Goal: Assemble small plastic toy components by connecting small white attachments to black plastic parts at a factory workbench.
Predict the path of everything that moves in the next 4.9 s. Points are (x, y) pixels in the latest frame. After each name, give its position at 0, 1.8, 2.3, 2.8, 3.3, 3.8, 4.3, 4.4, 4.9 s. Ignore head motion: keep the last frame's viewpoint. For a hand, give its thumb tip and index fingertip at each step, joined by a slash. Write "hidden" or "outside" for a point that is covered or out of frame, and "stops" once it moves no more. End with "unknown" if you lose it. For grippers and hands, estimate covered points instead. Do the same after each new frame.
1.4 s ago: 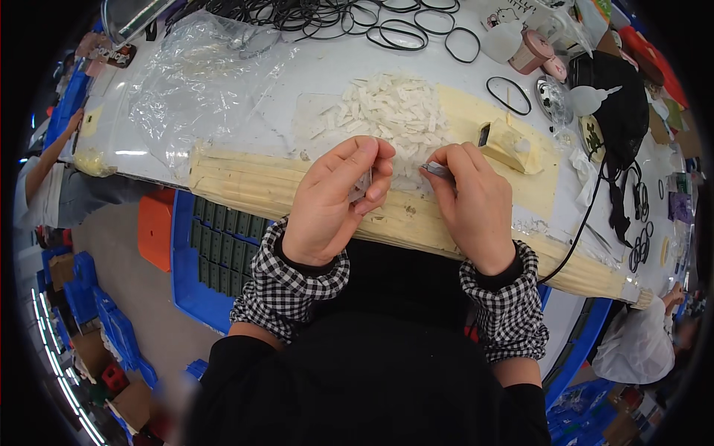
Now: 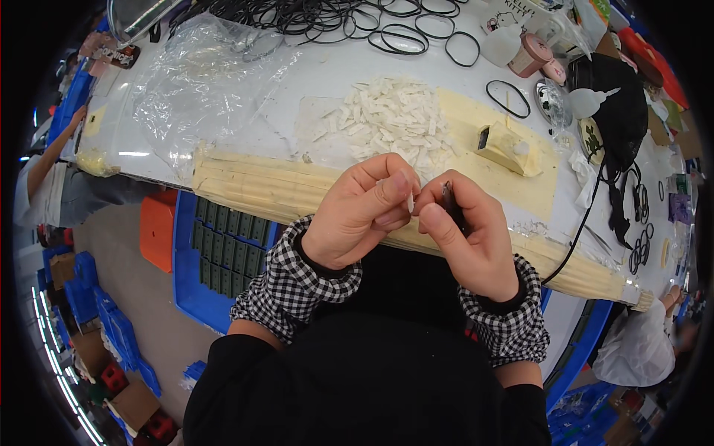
small metal trimming blade: (450, 201) (431, 203) (432, 203) (458, 197) (439, 178) (430, 178) (471, 187) (469, 191) (441, 200)
handful of small white plastic pieces: hidden hidden hidden hidden (364, 187) (367, 186) (387, 183) (381, 181) (386, 186)
small white plastic piece: (411, 203) hidden hidden (404, 189) (376, 168) hidden hidden hidden hidden
small white plastic piece: hidden hidden hidden hidden hidden hidden (427, 182) (423, 189) (421, 204)
right hand: (420, 213)/(425, 211) (403, 220)/(439, 207) (403, 220)/(440, 208) (429, 198)/(451, 191) (435, 184)/(444, 178) (432, 183)/(438, 173) (433, 188)/(436, 190) (429, 192)/(435, 190) (412, 218)/(448, 204)

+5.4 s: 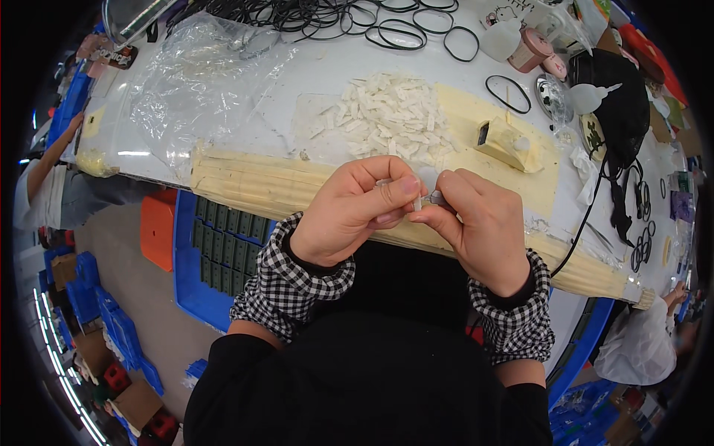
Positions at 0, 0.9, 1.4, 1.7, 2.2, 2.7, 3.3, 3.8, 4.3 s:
small metal trimming blade: (436, 198) (433, 200) (433, 204) (432, 205) (432, 206) (454, 169) (463, 169) (449, 171) (449, 175)
small white plastic piece: (417, 203) (414, 207) (415, 208) (414, 209) (414, 209) (384, 165) hidden hidden hidden
left hand: (410, 180)/(417, 194) (409, 182)/(410, 199) (411, 184)/(410, 201) (411, 185)/(408, 201) (411, 183)/(403, 202) (378, 148)/(399, 154) (374, 139)/(401, 149) (388, 148)/(409, 152) (391, 149)/(409, 148)
right hand: (411, 216)/(450, 203) (407, 219)/(445, 208) (409, 223)/(446, 209) (410, 223)/(447, 209) (410, 224)/(447, 212) (449, 175)/(454, 169) (455, 176)/(458, 163) (455, 175)/(451, 162) (448, 181)/(448, 168)

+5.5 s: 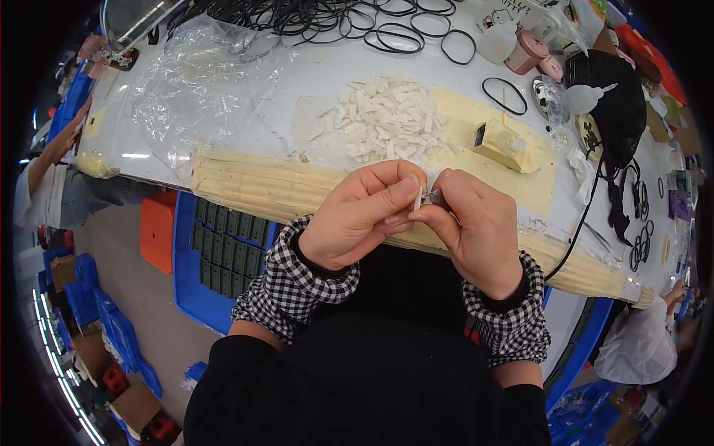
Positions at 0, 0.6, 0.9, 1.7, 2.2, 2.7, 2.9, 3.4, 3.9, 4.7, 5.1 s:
small metal trimming blade: (435, 196) (434, 198) (434, 200) (434, 204) (435, 205) (451, 180) (442, 175) (478, 191) (437, 192) (432, 196) (433, 197)
handful of small white plastic pieces: hidden hidden hidden hidden hidden (362, 173) (361, 173) (374, 176) (379, 217) (380, 223) (382, 224)
small white plastic piece: (418, 198) (417, 199) (417, 201) (419, 202) (420, 202) (397, 177) (396, 179) hidden hidden hidden hidden
small white plastic piece: hidden hidden hidden hidden hidden hidden hidden (408, 181) (414, 191) (414, 196) (415, 198)
left hand: (410, 178)/(420, 196) (408, 178)/(418, 197) (408, 177)/(419, 199) (412, 182)/(420, 198) (413, 180)/(421, 200) (389, 161)/(390, 173) (388, 162)/(386, 174) (399, 164)/(407, 177) (405, 169)/(411, 194) (407, 171)/(414, 197) (410, 172)/(416, 199)

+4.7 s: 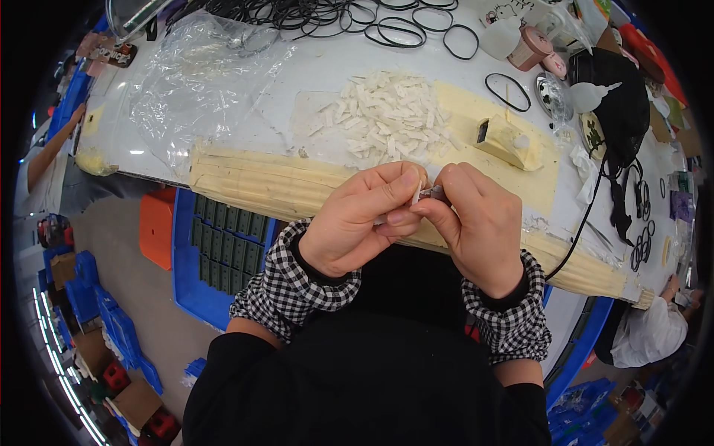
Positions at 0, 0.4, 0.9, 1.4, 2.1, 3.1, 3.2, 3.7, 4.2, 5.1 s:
small metal trimming blade: (434, 193) (435, 193) (434, 195) (468, 180) (462, 205) (434, 205) (434, 205) (433, 207) (431, 209) (431, 174)
handful of small white plastic pieces: (380, 220) (383, 221) (382, 222) (362, 198) (391, 178) (387, 187) (386, 187) (380, 188) (376, 189) (352, 180)
small white plastic piece: (416, 193) (417, 194) (417, 196) (388, 163) hidden hidden hidden hidden hidden hidden
small white plastic piece: hidden hidden hidden hidden (432, 174) (417, 207) (417, 209) (414, 210) (412, 212) hidden
left hand: (409, 167)/(416, 193) (412, 168)/(417, 195) (410, 168)/(417, 196) (374, 144)/(395, 159) (415, 170)/(426, 176) (413, 183)/(412, 203) (413, 183)/(410, 204) (407, 187)/(411, 202) (409, 190)/(410, 202) (364, 141)/(384, 143)
right hand: (411, 206)/(443, 196) (411, 207)/(444, 196) (410, 210)/(442, 197) (455, 183)/(463, 176) (436, 187)/(449, 180) (412, 221)/(443, 208) (414, 220)/(444, 209) (412, 223)/(442, 209) (412, 224)/(445, 213) (428, 179)/(435, 171)

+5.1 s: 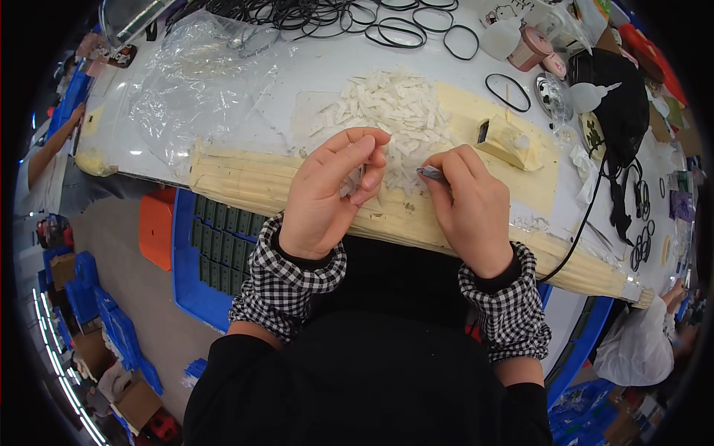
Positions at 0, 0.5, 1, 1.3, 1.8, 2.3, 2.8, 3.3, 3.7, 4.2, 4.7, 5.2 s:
small metal trimming blade: (432, 174) (451, 204) (436, 192) (435, 192) (433, 193) (431, 196) (433, 194) (450, 185) (417, 186) (466, 192) (438, 193) (435, 192)
handful of small white plastic pieces: (353, 180) (378, 169) (384, 175) (385, 175) (386, 176) (387, 176) (388, 178) (366, 173) (350, 170) (383, 182) stops
small white plastic piece: hidden (415, 178) (416, 192) (416, 193) (416, 194) (417, 194) (418, 195) (393, 169) hidden hidden hidden hidden
left hand: (364, 141)/(384, 143) (404, 161)/(413, 174) (406, 172)/(415, 186) (407, 173)/(416, 185) (406, 173)/(414, 183) (406, 173)/(414, 184) (408, 175)/(416, 185) (383, 153)/(395, 172) (341, 129)/(368, 145) (407, 169)/(433, 166) (404, 166)/(418, 181) (406, 168)/(420, 184)
right hand: (429, 179)/(436, 171) (419, 197)/(438, 178) (408, 207)/(443, 197) (408, 208)/(442, 198) (409, 208)/(441, 198) (409, 211)/(441, 200) (410, 210)/(442, 199) (423, 193)/(445, 187) (410, 193)/(430, 189) (427, 194)/(437, 192) (409, 209)/(443, 195) (408, 206)/(441, 197)

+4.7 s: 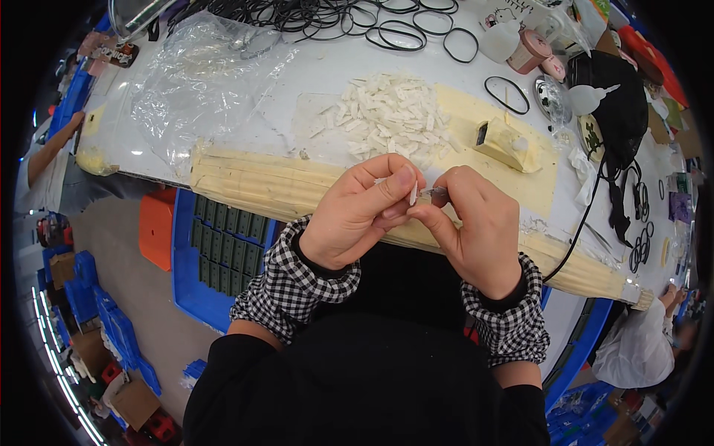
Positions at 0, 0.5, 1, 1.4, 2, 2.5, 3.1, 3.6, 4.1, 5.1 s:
small metal trimming blade: (437, 195) (434, 194) (435, 195) (434, 195) (477, 182) (436, 169) (455, 188) (432, 200) stops
handful of small white plastic pieces: (379, 182) (384, 184) (385, 185) (386, 185) (362, 202) (352, 187) (371, 178) (372, 215) (370, 217) hidden
small white plastic piece: (414, 194) (416, 195) (416, 196) (417, 196) (386, 169) hidden hidden hidden hidden hidden
small white plastic piece: hidden hidden hidden hidden hidden hidden (412, 190) (413, 202) (411, 206) (409, 209)
left hand: (404, 169)/(418, 184) (406, 171)/(420, 187) (404, 172)/(419, 184) (407, 172)/(420, 186) (376, 149)/(389, 169) (362, 140)/(386, 141) (399, 169)/(409, 178) (404, 174)/(403, 194) (404, 177)/(403, 198) (406, 182)/(400, 199)
right hand: (409, 211)/(442, 198) (408, 208)/(440, 199) (408, 208)/(439, 198) (408, 209)/(439, 199) (438, 184)/(461, 184) (427, 175)/(437, 169) (419, 202)/(433, 191) (408, 215)/(442, 201) (408, 218)/(440, 208) (408, 217)/(443, 207)

